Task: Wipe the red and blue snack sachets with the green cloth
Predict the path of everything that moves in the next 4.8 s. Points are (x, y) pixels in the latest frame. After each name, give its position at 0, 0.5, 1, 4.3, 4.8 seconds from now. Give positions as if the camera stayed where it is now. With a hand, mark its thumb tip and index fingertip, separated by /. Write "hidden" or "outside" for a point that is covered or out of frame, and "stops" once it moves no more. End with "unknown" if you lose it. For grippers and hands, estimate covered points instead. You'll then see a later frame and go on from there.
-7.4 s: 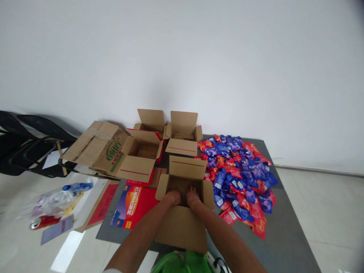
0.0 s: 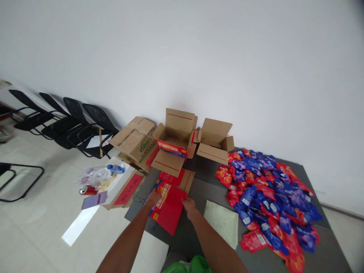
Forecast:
cardboard box with red printed exterior: hidden (192, 203) (208, 210) (208, 210) (210, 206)

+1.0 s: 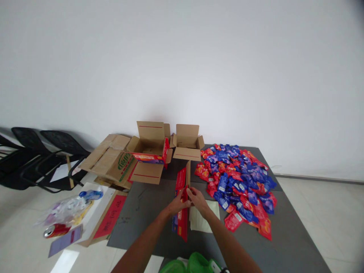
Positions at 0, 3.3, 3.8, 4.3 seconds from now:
left hand: (190, 203)/(189, 189) (176, 197)/(171, 190) (172, 203)/(171, 196) (172, 203)/(174, 186)
right hand: (187, 190)/(186, 191) (199, 196)/(202, 198) (207, 186)/(208, 186) (207, 192)/(203, 186)

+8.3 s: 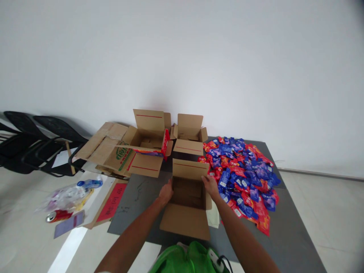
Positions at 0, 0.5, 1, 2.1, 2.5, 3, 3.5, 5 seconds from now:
cardboard box with red printed exterior: (187, 197) (187, 200) (186, 202) (163, 190) (156, 182) (150, 181) (139, 174) (140, 171)
left hand: (172, 190)/(172, 182) (172, 189)/(171, 185) (160, 186)/(162, 184) (147, 167)/(148, 162) (152, 176)/(148, 166) (159, 174)/(152, 162) (154, 172)/(149, 158) (172, 180)/(171, 166)
right hand: (202, 176)/(202, 179) (201, 180)/(201, 183) (204, 189)/(203, 188) (182, 177)/(178, 173) (173, 169)/(172, 165) (171, 184)/(171, 183) (161, 177)/(161, 174) (176, 182)/(175, 178)

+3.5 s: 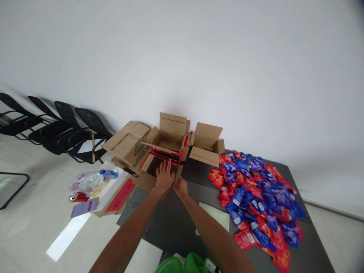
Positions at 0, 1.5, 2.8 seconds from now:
left hand: (172, 173)/(170, 160) (187, 185)/(188, 171) (195, 209)/(195, 193)
right hand: (177, 180)/(176, 178) (189, 189)/(189, 184) (214, 229)/(218, 213)

